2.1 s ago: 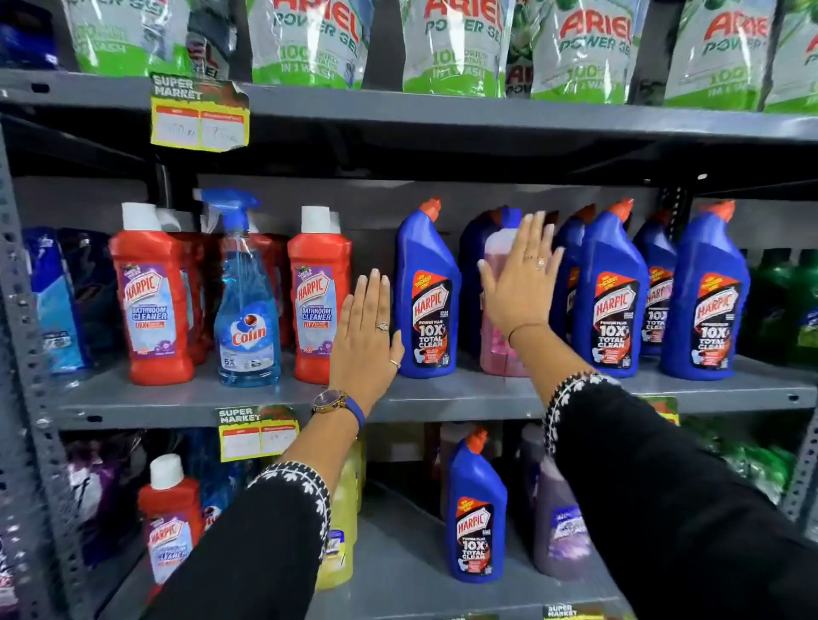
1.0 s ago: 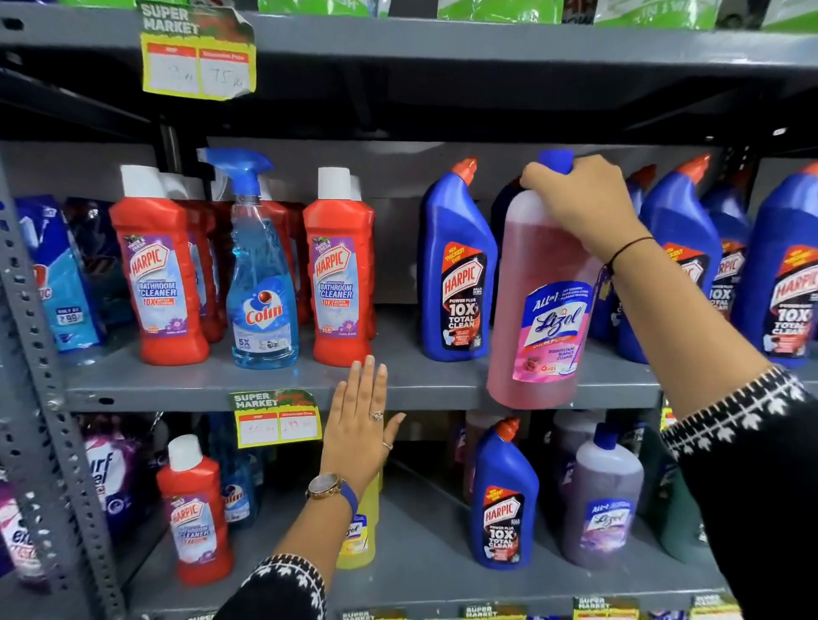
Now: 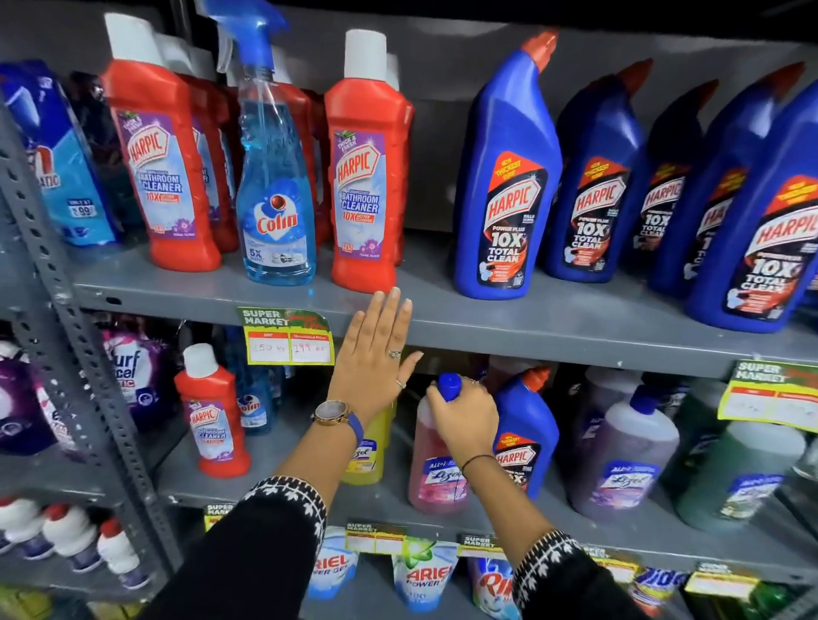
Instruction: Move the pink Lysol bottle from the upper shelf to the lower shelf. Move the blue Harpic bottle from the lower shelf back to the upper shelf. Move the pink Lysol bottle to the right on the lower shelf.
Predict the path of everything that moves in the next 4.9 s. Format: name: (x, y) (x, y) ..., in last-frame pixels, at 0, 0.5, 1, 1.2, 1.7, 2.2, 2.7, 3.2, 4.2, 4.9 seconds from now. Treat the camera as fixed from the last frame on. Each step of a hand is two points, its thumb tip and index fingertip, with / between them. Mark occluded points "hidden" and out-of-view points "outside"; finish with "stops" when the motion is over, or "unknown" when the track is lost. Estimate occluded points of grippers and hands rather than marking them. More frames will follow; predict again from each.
pink Lizol bottle: (441, 450) (436, 446) (444, 445) (444, 445) (444, 445) (444, 445) (444, 445) (444, 445) (444, 445) (460, 435)
blue Harpic bottle: (523, 437) (523, 437) (514, 434) (515, 436) (528, 470) (573, 436) (687, 202) (644, 184) (627, 204) (627, 204)
right hand: (433, 384)/(443, 404) (430, 378)/(449, 384) (486, 402)/(552, 398) (487, 419)/(544, 408) (500, 447)/(561, 429) (531, 401)/(612, 364) (647, 141)/(744, 100) (612, 131)/(695, 107) (421, 397)/(498, 370) (434, 415)/(497, 393)

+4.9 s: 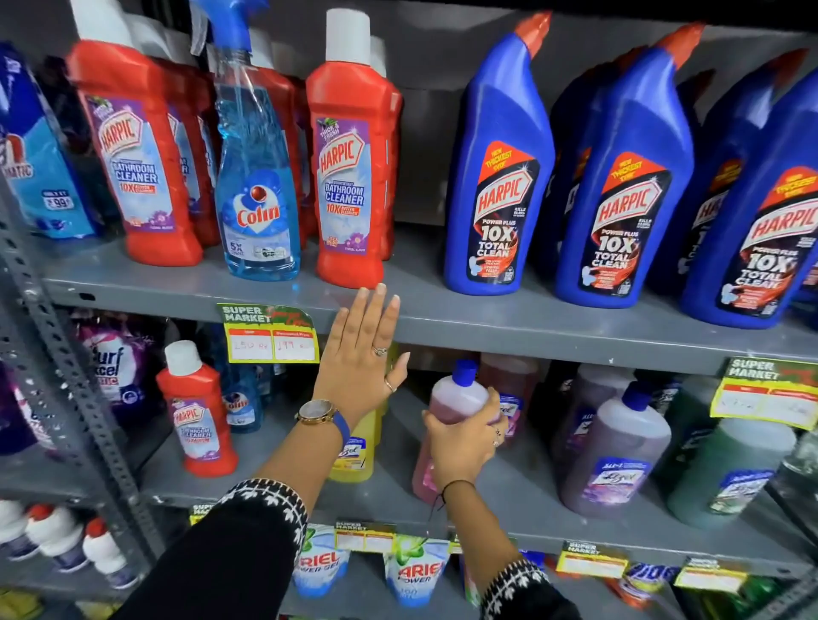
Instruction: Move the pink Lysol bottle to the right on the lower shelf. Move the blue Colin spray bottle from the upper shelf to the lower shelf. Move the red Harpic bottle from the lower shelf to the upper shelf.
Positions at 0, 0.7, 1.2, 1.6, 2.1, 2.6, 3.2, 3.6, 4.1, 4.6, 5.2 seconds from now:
pink Lizol bottle: (450, 432) (514, 436) (523, 443) stops
blue Colin spray bottle: (256, 156) (256, 156) (256, 156) (256, 156) (248, 155) (263, 159) (122, 290) (185, 422) (251, 395) (239, 400) (224, 404)
left hand: (404, 346)/(393, 291) (407, 346)/(390, 291) (404, 353)/(381, 286) (202, 294)/(141, 211) outside outside outside outside outside outside outside
right hand: (423, 412)/(487, 390) (490, 420)/(552, 397) (425, 499)/(507, 464) (184, 481)/(220, 411) (149, 192)/(222, 153) (197, 177)/(280, 151) (49, 309)/(162, 278) (148, 446)/(228, 422) (231, 409)/(282, 397) (235, 421)/(283, 423) (157, 435)/(221, 416)

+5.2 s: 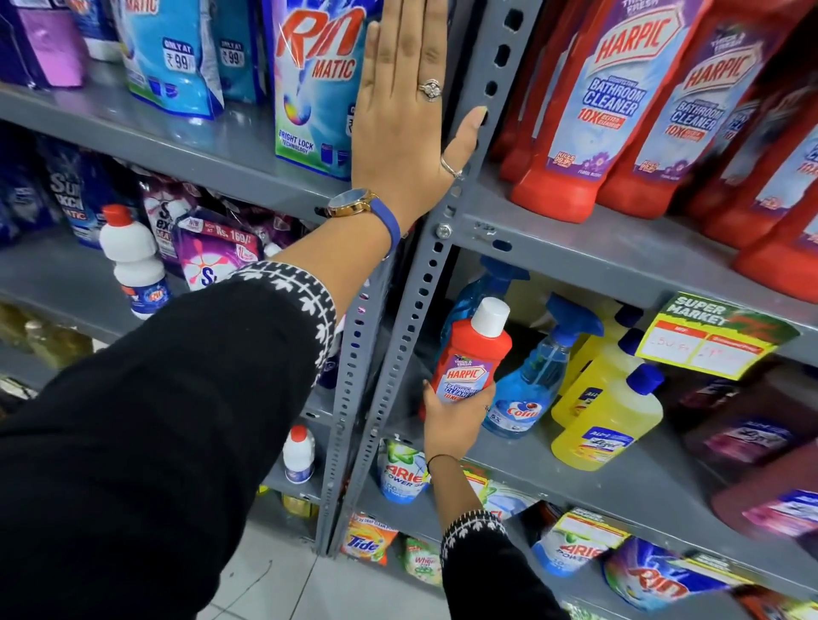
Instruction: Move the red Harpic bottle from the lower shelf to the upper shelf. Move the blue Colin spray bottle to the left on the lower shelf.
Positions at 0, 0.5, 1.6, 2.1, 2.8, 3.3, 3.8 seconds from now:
blue Colin spray bottle: (533, 377) (533, 377) (533, 377) (533, 377) (533, 375) (471, 357) (471, 365)
red Harpic bottle: (465, 367) (489, 350) (748, 93) (764, 91) stops
right hand: (424, 382)/(480, 376) (424, 376)/(504, 349) (648, 162)/(804, 138) (466, 277)/(558, 233) (496, 376)/(546, 386) (440, 365)/(488, 367) (455, 387)/(523, 373)

